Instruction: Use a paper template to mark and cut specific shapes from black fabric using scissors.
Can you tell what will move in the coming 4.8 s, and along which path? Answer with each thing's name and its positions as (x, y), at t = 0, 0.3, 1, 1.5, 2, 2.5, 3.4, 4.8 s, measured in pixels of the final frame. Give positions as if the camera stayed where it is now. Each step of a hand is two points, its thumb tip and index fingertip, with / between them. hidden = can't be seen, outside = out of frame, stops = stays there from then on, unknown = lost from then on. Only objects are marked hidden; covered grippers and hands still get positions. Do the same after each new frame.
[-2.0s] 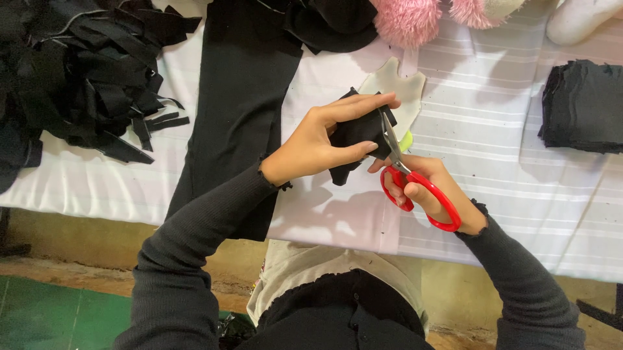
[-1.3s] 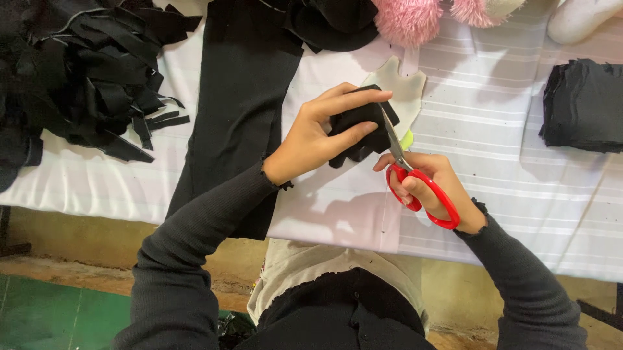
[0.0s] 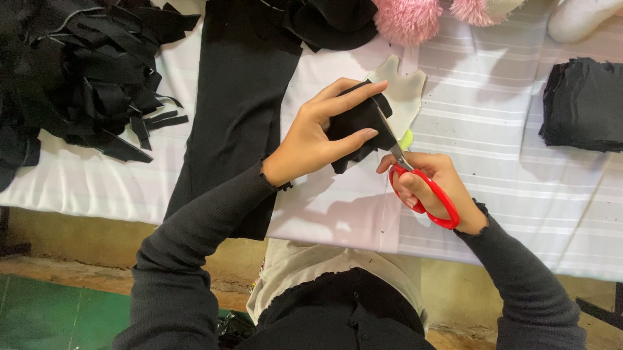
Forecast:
small black fabric piece: (359, 121) (360, 120) (361, 120) (362, 120) (358, 122) (360, 129) (373, 121) (356, 137)
left hand: (376, 131)/(383, 80) (372, 125)/(378, 81) (374, 128)/(378, 76) (375, 126)/(377, 76) (370, 120)/(377, 75) (377, 142)/(387, 86) (364, 126)/(365, 123) (368, 106)/(386, 141)
right hand: (400, 178)/(383, 179) (400, 174)/(382, 176) (400, 173)/(383, 179) (399, 169)/(384, 176) (409, 185)/(372, 180) (402, 187)/(376, 180) (415, 172)/(388, 171) (410, 172)/(387, 171)

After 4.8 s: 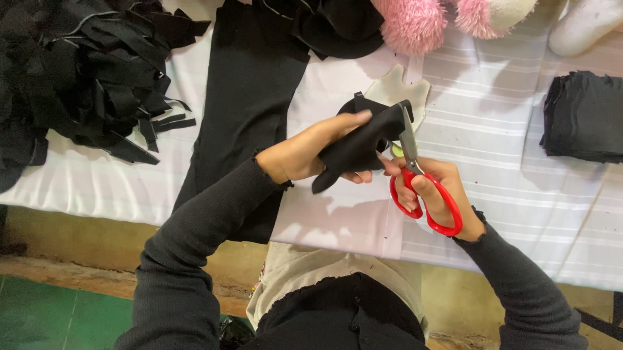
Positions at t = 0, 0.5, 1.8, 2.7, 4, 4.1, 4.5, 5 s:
red-handled scissors: (414, 170) (409, 169) (407, 171) (426, 162) (434, 163) (433, 163) (416, 167) (403, 177)
small black fabric piece: (360, 143) (364, 128) (365, 132) (363, 137) (373, 141) (373, 139) (364, 134) (356, 123)
left hand: (373, 113)/(390, 147) (367, 109)/(372, 103) (360, 101)/(365, 99) (373, 120)/(374, 95) (390, 163)/(403, 149) (393, 170)/(404, 160) (385, 146)/(391, 132) (375, 121)/(380, 92)
right hand: (413, 178)/(390, 177) (408, 176)/(385, 176) (403, 178)/(382, 179) (406, 164)/(398, 140) (412, 161)/(406, 156) (411, 160)/(406, 156) (408, 171)/(391, 166) (401, 187)/(379, 187)

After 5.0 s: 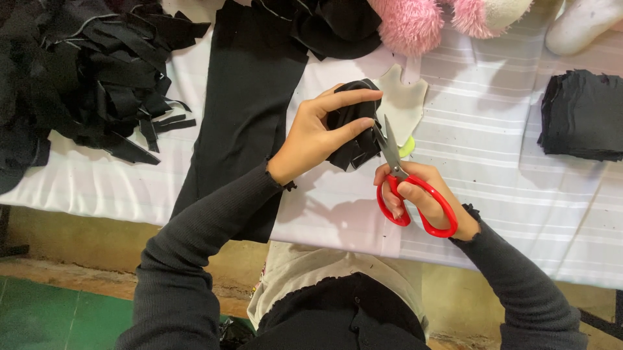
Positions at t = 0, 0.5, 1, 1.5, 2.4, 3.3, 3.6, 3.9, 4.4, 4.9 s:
small black fabric piece: (354, 122) (353, 121) (362, 128) (362, 128) (363, 128) (369, 142) (368, 141) (370, 133) (363, 133) (365, 134)
left hand: (372, 121)/(378, 92) (374, 122)/(376, 86) (383, 139)/(385, 94) (386, 138)/(386, 93) (384, 136)/(384, 90) (374, 126)/(380, 85) (356, 110)/(363, 99) (377, 123)/(382, 112) (379, 139)/(391, 99) (380, 144)/(389, 96)

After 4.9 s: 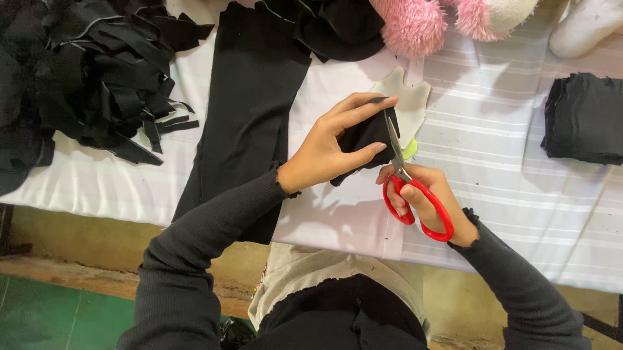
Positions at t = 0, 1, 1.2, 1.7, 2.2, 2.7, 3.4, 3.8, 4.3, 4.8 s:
left hand: (382, 146)/(391, 98) (384, 145)/(391, 92) (384, 143)/(390, 92) (383, 142)/(389, 92) (389, 157)/(401, 100) (391, 153)/(399, 96) (375, 128)/(385, 116) (379, 132)/(387, 98) (379, 133)/(384, 91) (387, 143)/(392, 95)
right hand: (399, 190)/(377, 184) (398, 182)/(380, 186) (399, 179)/(381, 186) (399, 178)/(384, 188) (407, 186)/(383, 192) (400, 180)/(390, 195) (400, 180)/(384, 184) (400, 177)/(384, 184) (401, 175)/(387, 185) (406, 183)/(386, 181)

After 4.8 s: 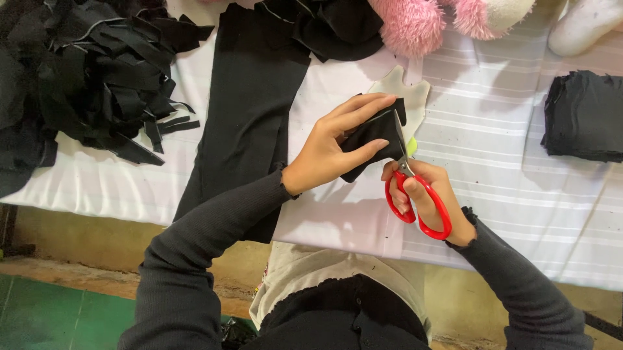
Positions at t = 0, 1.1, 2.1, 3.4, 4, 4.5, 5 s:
red-handled scissors: (407, 171) (409, 173) (426, 164) (423, 163) (400, 174) stops
small black fabric piece: (374, 134) (374, 135) (373, 146) (369, 136) (359, 118) (363, 122) (361, 123)
left hand: (386, 141)/(391, 94) (387, 143)/(392, 93) (387, 172)/(399, 139) (378, 142)/(393, 126) (366, 117)/(380, 92) (376, 125)/(383, 106) (378, 127)/(384, 101)
right hand: (405, 182)/(385, 180) (401, 171)/(389, 182) (409, 160)/(404, 159) (408, 164)/(397, 163) (400, 182)/(368, 178) (399, 181)/(372, 176) (395, 177)/(375, 179)

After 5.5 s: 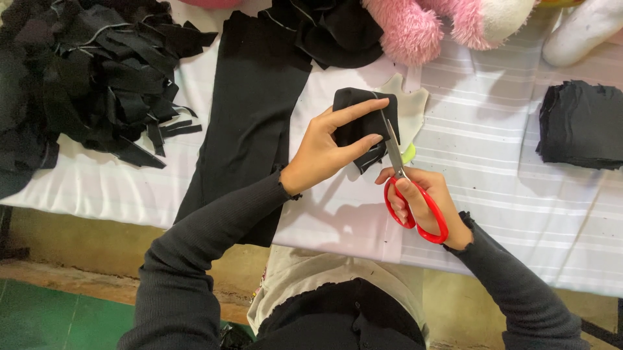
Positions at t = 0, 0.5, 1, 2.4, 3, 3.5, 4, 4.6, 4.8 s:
small black fabric piece: (365, 126) (365, 126) (363, 126) (375, 133) (376, 133) (376, 132) (376, 142) stops
left hand: (380, 135)/(382, 97) (379, 136)/(381, 94) (378, 136)/(380, 93) (386, 150)/(390, 100) (387, 152)/(389, 99) (386, 151)/(388, 98) (391, 165)/(394, 102) (394, 169)/(398, 101) (395, 170)/(399, 101)
right hand: (400, 180)/(381, 187) (399, 180)/(385, 189) (401, 185)/(378, 187) (399, 182)/(382, 186) (399, 176)/(382, 188) (400, 177)/(385, 187) (405, 184)/(381, 191) (402, 179)/(391, 195) (401, 175)/(392, 197)

